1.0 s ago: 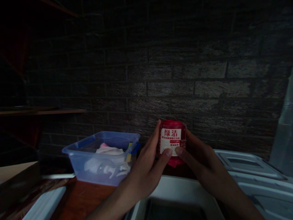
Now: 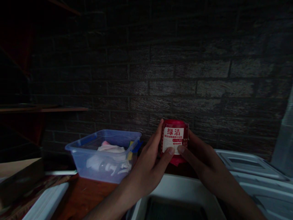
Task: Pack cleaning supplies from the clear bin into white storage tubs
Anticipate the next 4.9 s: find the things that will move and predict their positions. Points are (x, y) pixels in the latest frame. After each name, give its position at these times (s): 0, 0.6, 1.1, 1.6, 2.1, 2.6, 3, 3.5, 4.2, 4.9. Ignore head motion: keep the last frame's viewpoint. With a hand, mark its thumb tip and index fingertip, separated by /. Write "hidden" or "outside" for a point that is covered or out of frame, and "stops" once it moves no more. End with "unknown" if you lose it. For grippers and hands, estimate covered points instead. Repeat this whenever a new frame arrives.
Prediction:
red roll of trash bags with paper label: (175, 141) (174, 141) (174, 141) (174, 141) (176, 140) (176, 136) (176, 135) (175, 135) (171, 137) (171, 140)
left hand: (172, 149)/(162, 122) (172, 149)/(162, 122) (171, 147)/(163, 123) (172, 148)/(162, 122) (171, 147)/(163, 122) (174, 148)/(160, 121) (172, 144)/(166, 125) (169, 140)/(167, 126) (174, 147)/(170, 128) (163, 139)/(169, 127)
right hand: (181, 148)/(179, 125) (181, 148)/(180, 125) (179, 148)/(178, 126) (181, 148)/(180, 126) (188, 146)/(185, 125) (188, 144)/(187, 123) (182, 147)/(181, 125) (190, 142)/(186, 125) (178, 150)/(179, 127) (176, 151)/(174, 131)

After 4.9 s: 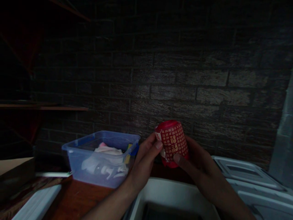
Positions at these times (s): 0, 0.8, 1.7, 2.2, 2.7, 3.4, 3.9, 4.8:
left hand: (164, 142)/(170, 131) (164, 140)/(166, 130) (161, 136)/(166, 130) (161, 138)/(167, 131) (163, 139)/(167, 129) (157, 137)/(167, 130) (160, 135)/(157, 125) (169, 145)/(165, 130)

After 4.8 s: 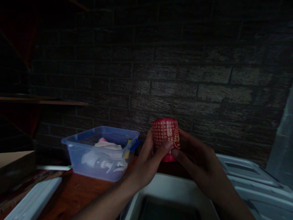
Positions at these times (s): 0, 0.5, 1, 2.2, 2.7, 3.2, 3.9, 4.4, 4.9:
left hand: (169, 140)/(165, 126) (167, 140)/(166, 131) (165, 138)/(167, 128) (158, 135)/(161, 123) (173, 149)/(157, 121) (167, 137)/(167, 128) (177, 149)/(170, 130) (175, 151)/(161, 125) (171, 150)/(161, 126)
right hand: (175, 152)/(175, 129) (177, 152)/(177, 127) (175, 153)/(175, 131) (177, 149)/(175, 131) (175, 152)/(176, 131) (183, 150)/(177, 131) (183, 159)/(172, 137) (173, 155)/(174, 133) (171, 164)/(170, 139)

